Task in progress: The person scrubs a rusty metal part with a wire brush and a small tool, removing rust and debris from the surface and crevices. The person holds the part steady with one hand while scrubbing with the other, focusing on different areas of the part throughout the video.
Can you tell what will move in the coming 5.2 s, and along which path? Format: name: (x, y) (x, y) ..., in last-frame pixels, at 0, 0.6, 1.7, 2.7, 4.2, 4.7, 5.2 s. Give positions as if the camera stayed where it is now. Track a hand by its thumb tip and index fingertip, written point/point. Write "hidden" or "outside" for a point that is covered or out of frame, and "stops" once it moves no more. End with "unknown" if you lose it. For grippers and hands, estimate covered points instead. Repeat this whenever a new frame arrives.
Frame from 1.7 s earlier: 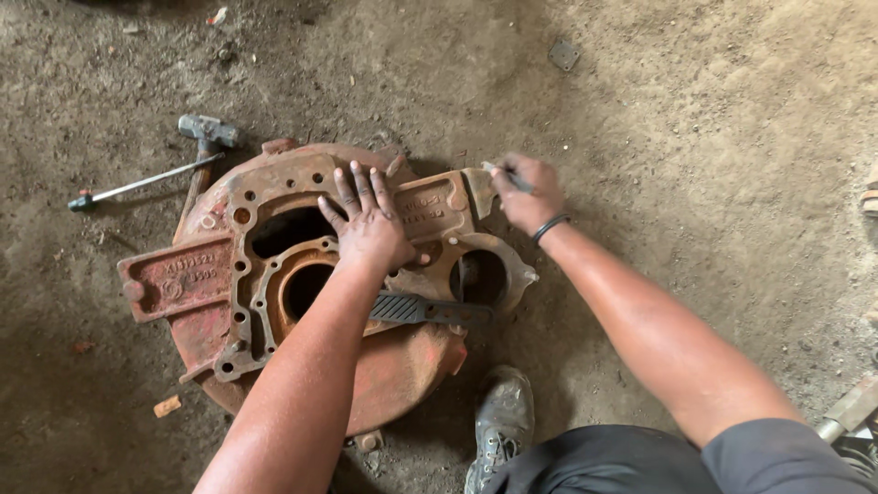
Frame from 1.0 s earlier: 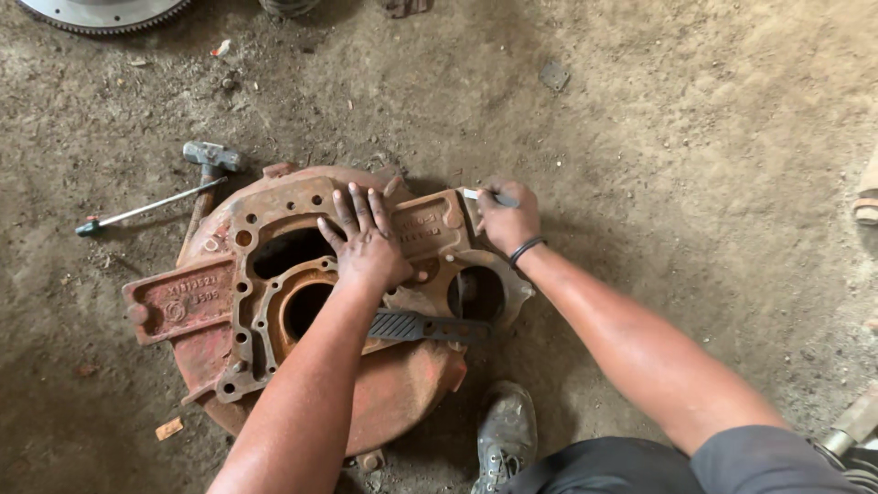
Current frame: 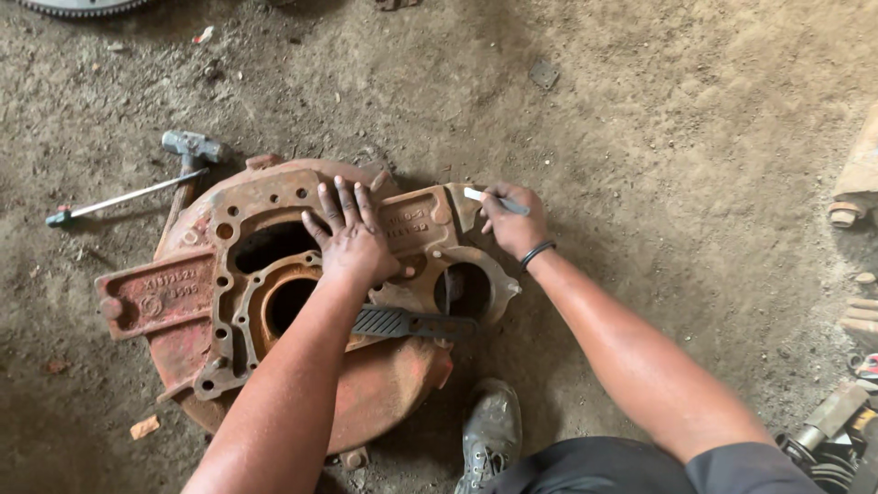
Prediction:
thin metal scraper blade: (495, 200) (489, 210) (474, 201) (474, 200) (533, 192) (519, 212) (499, 216)
right hand: (481, 195)/(480, 203) (472, 200)/(474, 200) (461, 201)/(467, 200) (459, 197)/(465, 197) (512, 187)/(512, 192) (496, 199)/(498, 203) (488, 203)/(491, 203)

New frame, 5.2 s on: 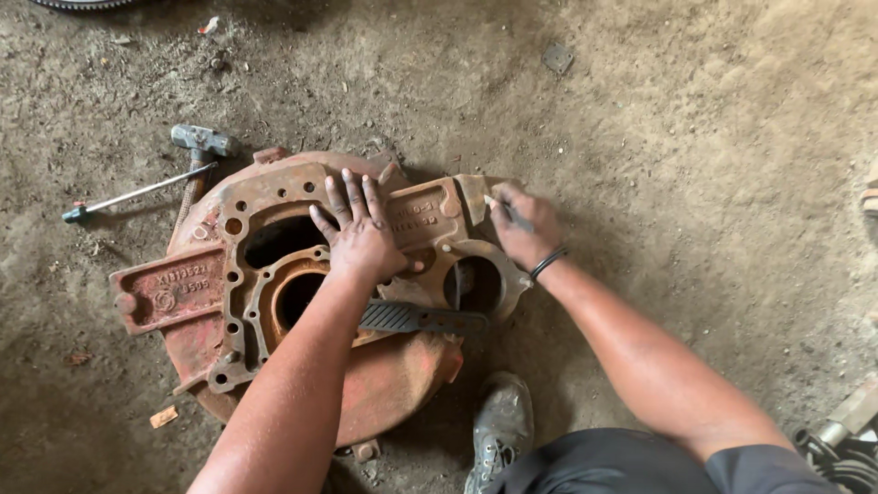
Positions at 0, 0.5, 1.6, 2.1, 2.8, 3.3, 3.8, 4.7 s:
thin metal scraper blade: (509, 211) (517, 228) (490, 242) (506, 205) (482, 227) (485, 226) (497, 232) (487, 217)
right hand: (497, 198)/(501, 197) (496, 214)/(502, 215) (478, 229)/(484, 225) (480, 202)/(491, 207) (465, 220)/(468, 218) (468, 218)/(470, 220) (476, 231)/(481, 228) (464, 218)/(473, 221)

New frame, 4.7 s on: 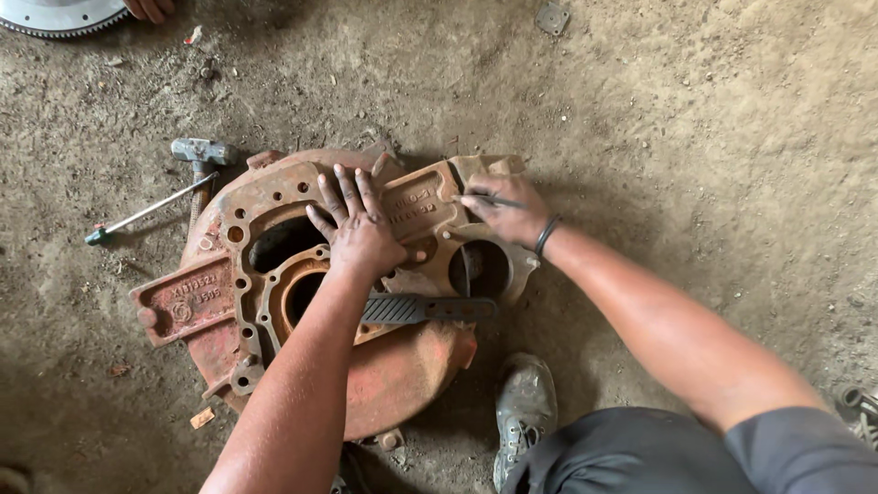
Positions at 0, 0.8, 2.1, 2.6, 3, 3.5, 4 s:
black-handled wire brush: (425, 309) (425, 309) (425, 309) (425, 309) (425, 309) (425, 309) (404, 313)
thin metal scraper blade: (490, 199) (487, 222) (540, 242) (538, 246) (517, 241) (584, 265) (568, 272)
left hand: (426, 259)/(354, 170) (427, 261)/(354, 170) (425, 258)/(354, 168) (427, 259)/(357, 169) (428, 254)/(356, 165) (430, 249)/(364, 166) (416, 322)/(393, 291)
right hand: (465, 202)/(476, 204) (470, 222)/(474, 220) (510, 233)/(520, 242) (508, 235)/(516, 238) (499, 235)/(509, 235) (548, 252)/(550, 261) (535, 269)/(540, 271)

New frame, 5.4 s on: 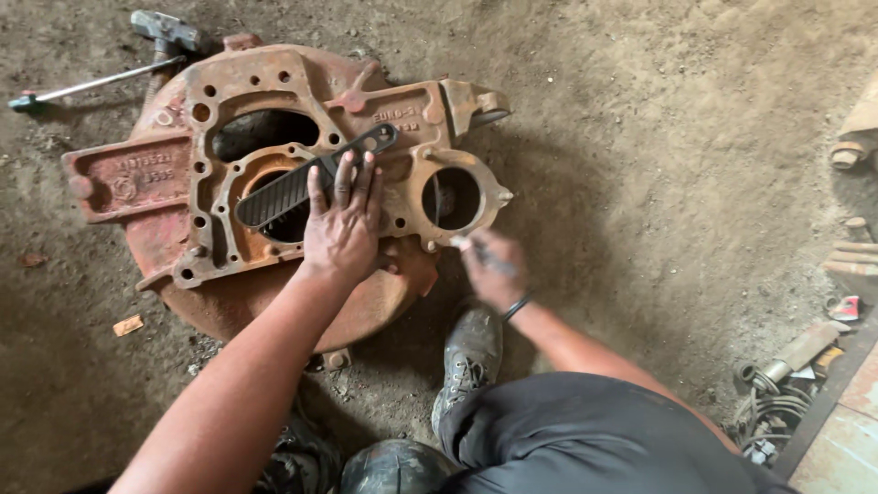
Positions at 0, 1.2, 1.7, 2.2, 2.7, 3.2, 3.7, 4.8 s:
thin metal scraper blade: (484, 255) (502, 273) (498, 248) (490, 259) (511, 247) (526, 238) (487, 260) (472, 267)
left hand: (390, 248)/(373, 166) (378, 212)/(376, 162) stops
right hand: (474, 234)/(480, 238) (489, 243)/(493, 246) (477, 229)/(482, 232) (474, 236)/(479, 245) (483, 228)/(485, 234) (498, 222)/(501, 230) (474, 231)/(479, 236) (455, 241)/(459, 242)

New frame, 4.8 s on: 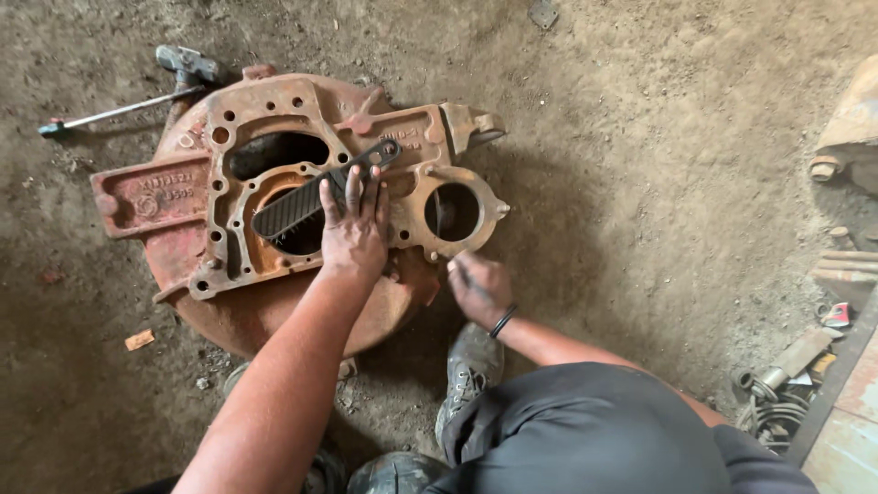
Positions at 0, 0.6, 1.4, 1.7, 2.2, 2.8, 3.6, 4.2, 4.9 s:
thin metal scraper blade: (472, 281) (490, 260) (461, 254) (457, 260) (468, 256) (459, 253) (442, 216) stops
left hand: (380, 226)/(381, 183) (383, 224)/(381, 181) (380, 226)/(374, 181) (376, 228)/(377, 182) (375, 221)/(372, 175) (376, 223)/(373, 179) (371, 229)/(372, 180) (374, 245)/(372, 185) (373, 230)/(373, 182)
right hand: (455, 257)/(459, 259) (461, 248)/(464, 254) (441, 246)/(443, 242) (439, 251)/(442, 249) (444, 242)/(446, 245) (439, 240)/(446, 245) (417, 222)/(426, 215) (414, 219)/(422, 215) (418, 227)/(423, 221)

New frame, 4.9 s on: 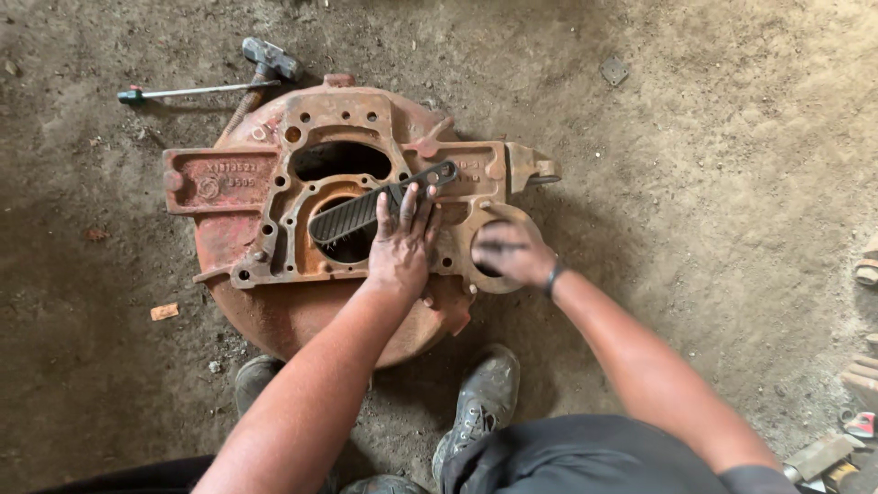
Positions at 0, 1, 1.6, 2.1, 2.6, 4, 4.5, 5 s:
thin metal scraper blade: (499, 246) (502, 272) (516, 276) (512, 299) (503, 286) (526, 301) (531, 303) (547, 301)
right hand: (475, 256)/(479, 250) (486, 281)/(486, 275) (493, 281)/(496, 275) (496, 281)/(504, 285) (492, 273)/(498, 280) (505, 281)/(505, 296) (511, 281)/(506, 284) (521, 280)/(514, 289)

